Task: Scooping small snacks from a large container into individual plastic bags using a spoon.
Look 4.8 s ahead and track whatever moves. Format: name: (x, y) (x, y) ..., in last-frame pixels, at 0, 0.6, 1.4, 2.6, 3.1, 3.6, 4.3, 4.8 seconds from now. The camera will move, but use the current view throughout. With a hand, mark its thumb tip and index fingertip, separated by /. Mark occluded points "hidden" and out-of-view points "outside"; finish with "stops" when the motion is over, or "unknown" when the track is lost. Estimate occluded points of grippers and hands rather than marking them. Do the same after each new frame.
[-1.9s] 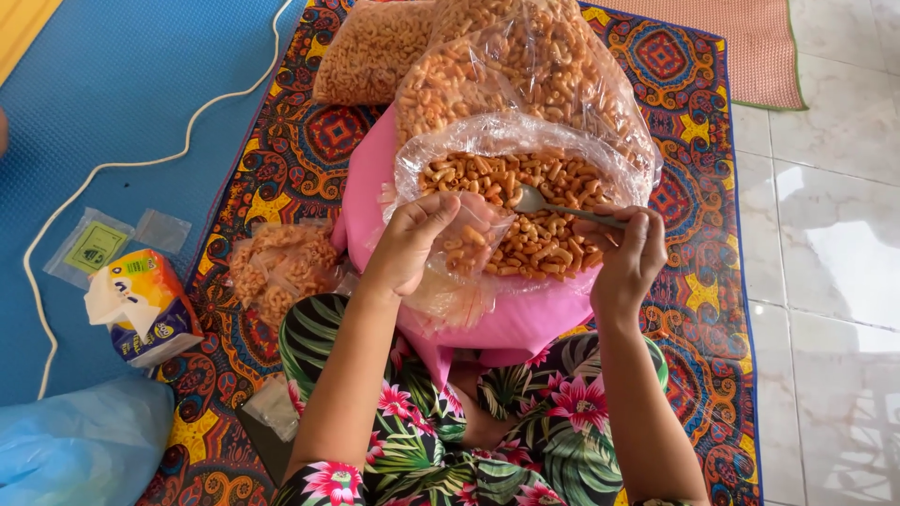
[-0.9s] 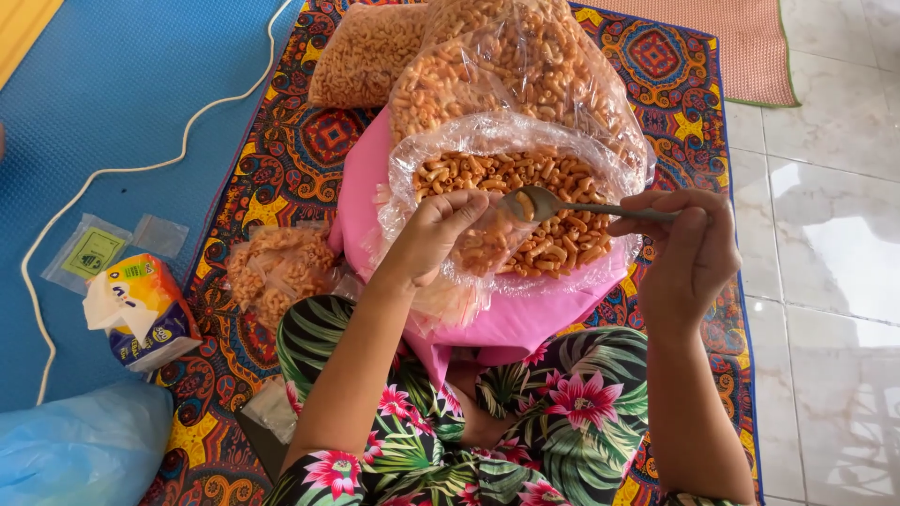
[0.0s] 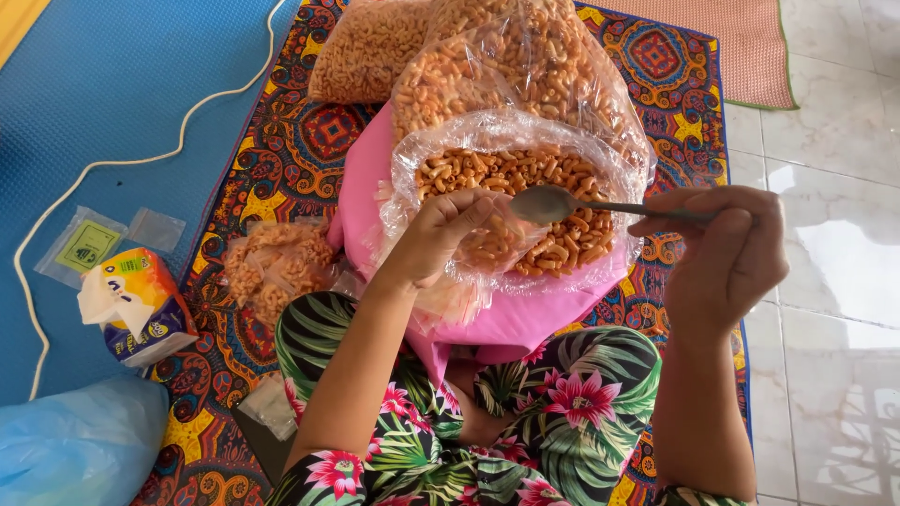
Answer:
metal spoon: (605, 207) (581, 222) (615, 228) hidden hidden hidden (616, 235) (565, 212)
small clear bag of snacks: (492, 236) (487, 250) (504, 249) (527, 287) (534, 289) (544, 281) (497, 276) (489, 273)
left hand: (485, 207)/(506, 208) (492, 208)/(506, 205) (508, 241)/(509, 199) (540, 294)/(551, 261) (545, 295)/(553, 254) (539, 282)/(547, 274) (489, 277)/(486, 278) (488, 265)/(485, 266)
right hand: (734, 206)/(709, 205) (692, 217)/(667, 214) (753, 245)/(679, 235) (559, 287)/(559, 286) (573, 293)/(568, 291) (564, 279)/(569, 290) (692, 189)/(652, 186) (624, 211)/(597, 210)

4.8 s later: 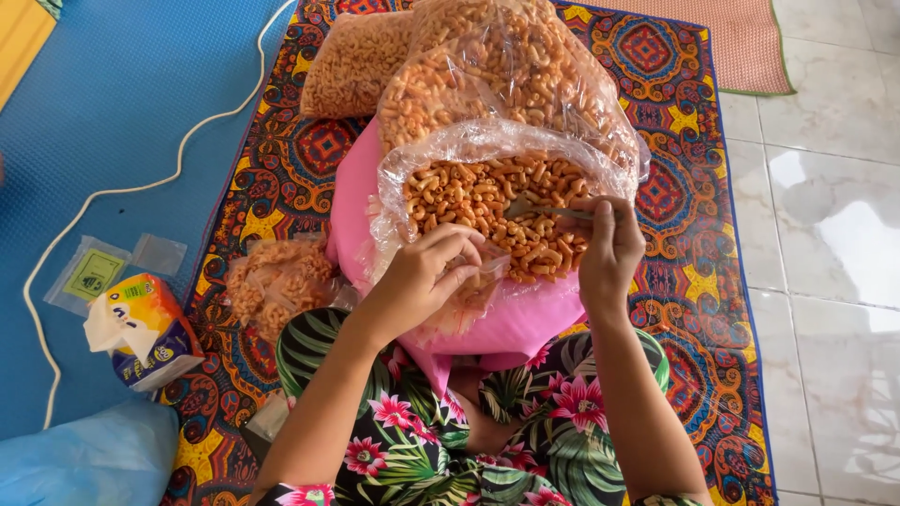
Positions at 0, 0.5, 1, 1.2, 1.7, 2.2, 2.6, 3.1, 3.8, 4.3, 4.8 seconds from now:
metal spoon: (551, 211) (578, 217) (544, 250) (542, 252) (555, 209) (558, 206) (574, 228) (549, 245) (587, 214) (542, 203) (569, 219)
left hand: (475, 270)/(472, 271) (486, 260)/(486, 260) (487, 263)/(487, 264) (487, 268)/(485, 269) (477, 260)/(475, 262) (473, 260)/(474, 262) (477, 259)/(479, 259) (485, 263)/(486, 264) (474, 264)/(476, 265) (471, 261)/(472, 261) (479, 258)/(479, 258)
right hand: (610, 206)/(583, 207) (689, 202)/(659, 204) (613, 264)/(591, 249) (628, 261)/(598, 252) (625, 208)/(595, 205) (641, 208)/(614, 206) (690, 222)/(656, 223) (636, 274)/(603, 264) (676, 209)/(646, 212) (618, 198)/(590, 195) (688, 207)/(657, 208)

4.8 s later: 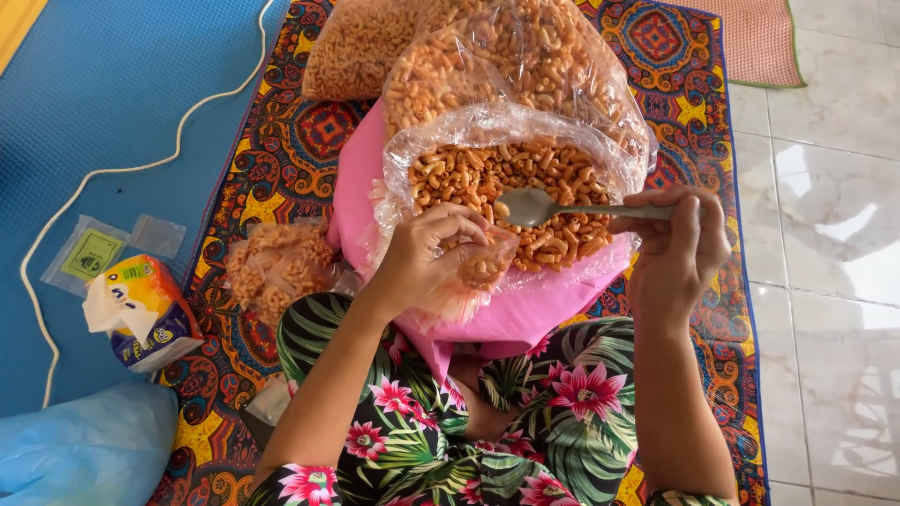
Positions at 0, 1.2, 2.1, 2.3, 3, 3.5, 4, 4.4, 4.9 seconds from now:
metal spoon: (579, 209) (553, 201) (551, 208) (556, 207) (590, 221) (544, 247) (552, 251) (552, 252) (582, 211)
left hand: (486, 247)/(486, 247) (475, 250)/(475, 250) (481, 248)/(481, 248) (479, 247)/(480, 246) (489, 249)/(492, 247) (503, 269)/(508, 260) (493, 269)/(500, 264) (489, 263)/(498, 249) (473, 251)/(474, 250)
right hand: (703, 200)/(671, 200) (631, 207)/(603, 205) (620, 208)/(592, 212) (633, 207)/(605, 206) (707, 212)/(677, 214) (610, 244)/(588, 244) (628, 259)/(607, 258) (635, 274)/(614, 276) (657, 205)/(627, 213)

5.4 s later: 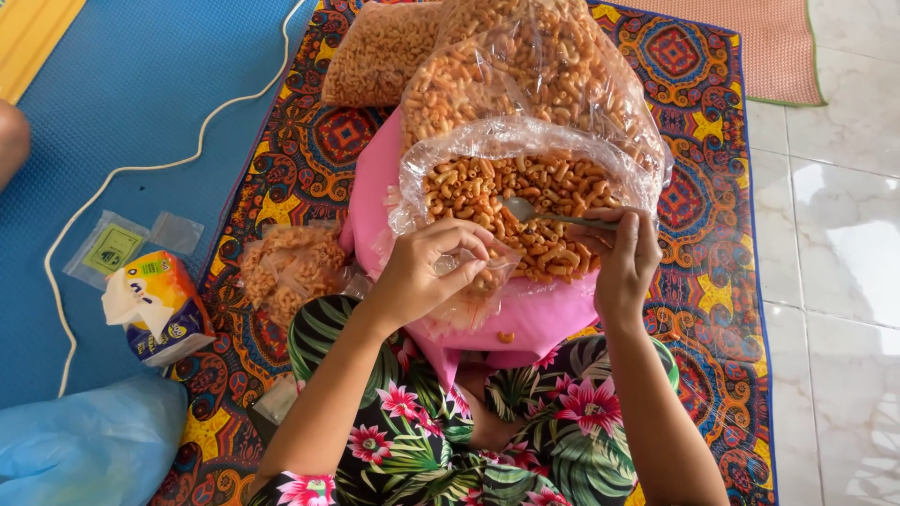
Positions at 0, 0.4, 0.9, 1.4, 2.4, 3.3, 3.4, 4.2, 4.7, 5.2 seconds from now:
metal spoon: (558, 218) (592, 210) (568, 238) (577, 249) hidden hidden hidden hidden hidden hidden
small clear bag of snacks: (487, 275) (489, 269) (492, 268) (503, 268) (510, 297) (523, 314) (520, 317) (456, 334) (282, 254) (283, 246)
left hand: (481, 262)/(484, 263) (487, 256)/(490, 254) (488, 258)/(490, 253) (499, 268)/(499, 260) (505, 274)/(501, 257) (550, 322)/(540, 306) (548, 322)/(540, 310) (441, 326)/(448, 311) (265, 240)/(266, 251) (318, 231)/(313, 220)
right hand: (639, 216)/(605, 219) (705, 221)/(668, 218) (701, 274)/(653, 263) (693, 260)/(659, 255) (569, 291)/(576, 270) (555, 306)/(549, 311) (555, 312)/(548, 315) (504, 326)/(501, 319) (500, 342)/(510, 320) (542, 275)/(545, 264)

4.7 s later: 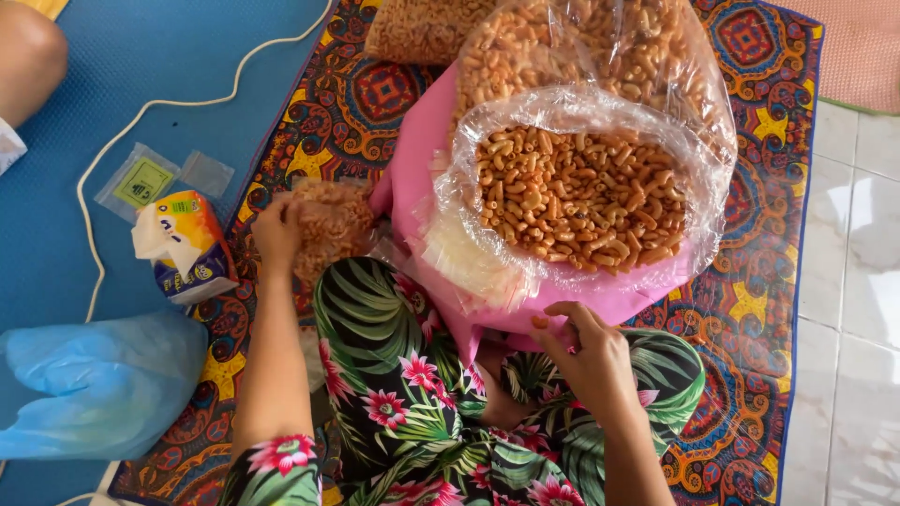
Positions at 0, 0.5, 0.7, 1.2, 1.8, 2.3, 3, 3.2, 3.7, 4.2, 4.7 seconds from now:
stack of empty clear bags: (471, 261) (471, 261) (471, 261) (471, 261) (461, 252) (460, 250) (441, 234) (438, 221) (446, 214) (467, 240) (487, 252)
small empty clear bag: hidden hidden hidden hidden hidden hidden hidden hidden hidden (506, 222) (557, 239)
left hand: (297, 201)/(296, 211) (359, 199)/(355, 186) (434, 224)/(421, 207) (437, 175)/(424, 172) (433, 188)/(420, 190) (431, 193)/(416, 201) (424, 244)/(409, 245) (421, 232)/(427, 244) (425, 243)/(436, 247) (406, 238)/(409, 206) (482, 239)/(468, 215)
right hand: (536, 335)/(549, 314) (590, 271)/(595, 260) (607, 245)/(607, 225) (567, 282)/(568, 266) (485, 224)/(496, 224) (480, 308)/(491, 288) (464, 272)/(470, 263) (445, 262)/(449, 245) (431, 246)/(446, 244) (528, 235)/(528, 233) (608, 249)/(598, 254)

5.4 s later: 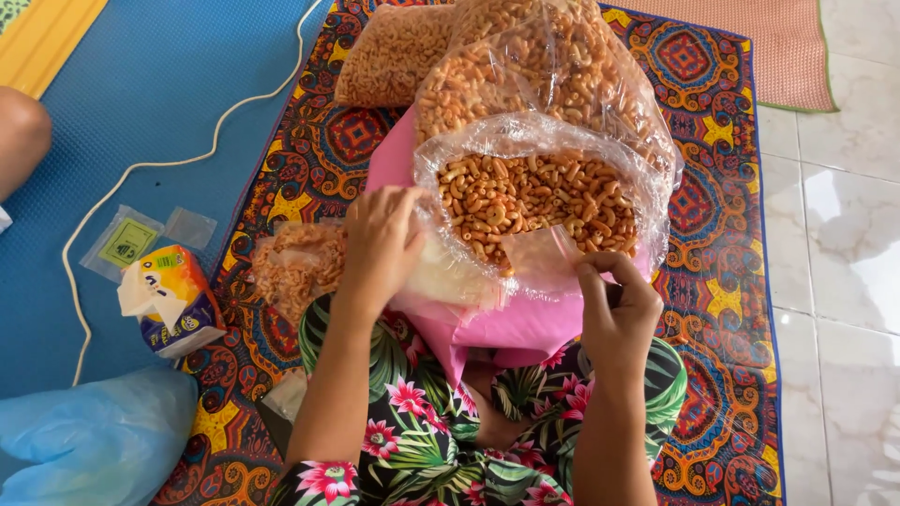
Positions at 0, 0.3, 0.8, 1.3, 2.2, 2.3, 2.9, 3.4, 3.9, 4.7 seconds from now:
small empty clear bag: (541, 254) (552, 251) (525, 222) (551, 220) (562, 221) (560, 219) (560, 235) (529, 235) (496, 270) (518, 296)
small empty clear bag: hidden (356, 290) (350, 287) (351, 286) (336, 280) (378, 263) hidden hidden hidden hidden
left hand: (421, 227)/(428, 205) (413, 256)/(409, 239) (429, 266)/(423, 252) (441, 268)/(422, 256) (325, 274)/(326, 274) (378, 259)/(363, 250) (399, 237)/(384, 201) (522, 280)/(524, 284) (525, 283)/(507, 301) (517, 294)/(503, 318)
right hand: (589, 267)/(576, 267) (589, 263)/(578, 262) (536, 244)/(516, 241) (506, 242)/(515, 230) (553, 228)/(558, 240) (550, 229)/(556, 237) (556, 260)/(544, 255) (522, 288)/(525, 271) (521, 290)/(525, 281) (539, 286)/(530, 277)

